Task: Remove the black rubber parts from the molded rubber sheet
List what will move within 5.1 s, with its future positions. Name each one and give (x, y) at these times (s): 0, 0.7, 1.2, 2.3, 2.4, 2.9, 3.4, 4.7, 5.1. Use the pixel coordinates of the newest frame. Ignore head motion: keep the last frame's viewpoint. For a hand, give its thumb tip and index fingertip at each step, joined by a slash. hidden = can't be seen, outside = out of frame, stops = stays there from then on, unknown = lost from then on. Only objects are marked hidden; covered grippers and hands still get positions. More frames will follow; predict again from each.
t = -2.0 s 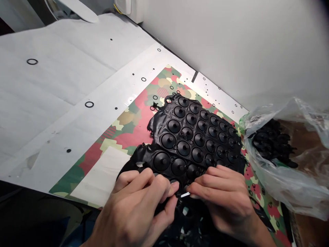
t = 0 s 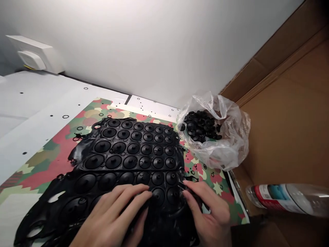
metal tweezers with blue grip: (186, 189) (152, 177) (149, 177) (145, 177) (144, 178) (144, 175) (142, 173) (145, 162) (132, 179)
right hand: (189, 189)/(184, 184) (154, 176)/(155, 177) (150, 178)/(152, 177) (150, 176)/(151, 181) (150, 175)/(151, 182) (148, 172)/(153, 187) (147, 169)/(148, 184) (147, 165)/(144, 168) (140, 177)/(130, 173)

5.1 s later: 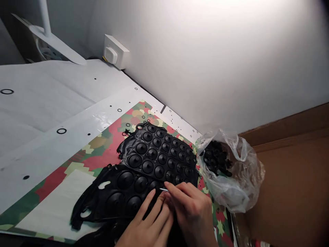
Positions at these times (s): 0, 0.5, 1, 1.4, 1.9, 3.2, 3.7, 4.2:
metal tweezers with blue grip: (166, 190) (167, 188) (168, 187) (165, 184) (163, 185) (164, 186) (162, 187) (160, 185)
left hand: (170, 227)/(171, 212) (171, 224)/(173, 210) (171, 226)/(174, 207) (173, 234)/(173, 209) (171, 235)/(174, 212) (167, 227)/(172, 212) (170, 229)/(175, 208) (172, 233)/(177, 210)
right hand: (173, 190)/(164, 183) (174, 193)/(168, 183) (177, 192)/(170, 183) (177, 183)/(167, 183) (173, 182)/(165, 187) (173, 185)/(167, 184) (175, 188)/(168, 188) (175, 185)/(167, 191)

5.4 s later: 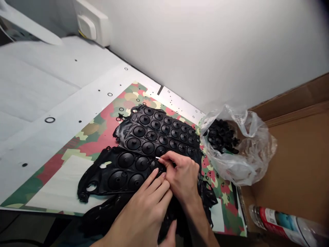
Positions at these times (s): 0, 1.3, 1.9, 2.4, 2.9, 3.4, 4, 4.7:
metal tweezers with blue grip: (159, 159) (147, 164) (147, 162) (147, 162) (146, 162) (144, 163) (141, 161) (147, 158)
left hand: (174, 214)/(177, 195) (126, 187)/(146, 170) (130, 187)/(148, 165) (138, 188)/(149, 165) (139, 189)/(149, 165) (140, 191)/(149, 165) (143, 193)/(148, 166) (143, 190)/(147, 168)
right hand: (164, 158)/(161, 164) (150, 160)/(154, 165) (152, 162)/(151, 161) (157, 160)/(151, 161) (156, 159)/(151, 161) (152, 160)/(151, 168) (151, 162)/(149, 160) (153, 161)/(148, 159)

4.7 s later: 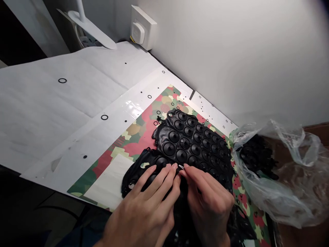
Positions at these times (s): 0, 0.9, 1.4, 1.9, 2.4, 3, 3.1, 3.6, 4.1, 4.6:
metal tweezers with blue grip: (182, 167) (183, 174) (180, 173) (179, 172) (179, 170) (179, 161) (179, 163) (187, 175) (198, 183) (240, 209)
right hand: (189, 173)/(184, 169) (197, 179)/(188, 173) (199, 174)/(187, 180) (195, 174)/(184, 178) (191, 173)/(182, 171) (181, 164)/(176, 165) (182, 165)/(176, 165) (195, 179)/(187, 175) (198, 189)/(196, 176) (230, 193)/(223, 181)

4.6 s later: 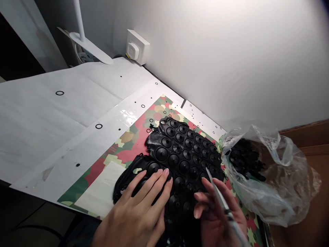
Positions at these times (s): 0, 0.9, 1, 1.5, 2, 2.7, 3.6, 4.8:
metal tweezers with blue grip: (224, 207) (189, 206) (192, 205) (199, 199) (198, 192) (194, 202) (178, 204) (183, 185)
left hand: (169, 205)/(176, 180) (165, 203)/(172, 182) (166, 205)/(173, 182) (166, 206)/(174, 181) (167, 207)/(173, 183) (168, 206)/(173, 184) (170, 212)/(172, 186) (163, 210)/(167, 189)
right hand: (216, 193)/(210, 182) (179, 197)/(171, 188) (181, 196)/(174, 189) (186, 186)/(179, 187) (184, 181)/(177, 185) (180, 187)/(173, 186) (174, 184)/(169, 176) (171, 179)/(158, 179)

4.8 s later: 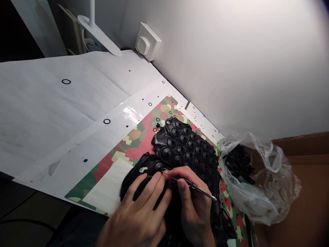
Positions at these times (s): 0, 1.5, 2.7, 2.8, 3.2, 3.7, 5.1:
metal tweezers with blue grip: (191, 185) (172, 199) (218, 161) (221, 164) (206, 164) (203, 157) (193, 157)
left hand: (168, 208)/(171, 187) (165, 208)/(166, 189) (157, 176)/(173, 167) (161, 176)/(171, 166) (161, 167)/(167, 169) (167, 162)/(170, 156) (164, 154)/(167, 152)
right hand: (179, 179)/(167, 178) (164, 179)/(158, 171) (213, 155)/(197, 153) (216, 154)/(200, 152) (199, 156)/(187, 157) (194, 152)/(183, 156) (180, 152)/(173, 157)

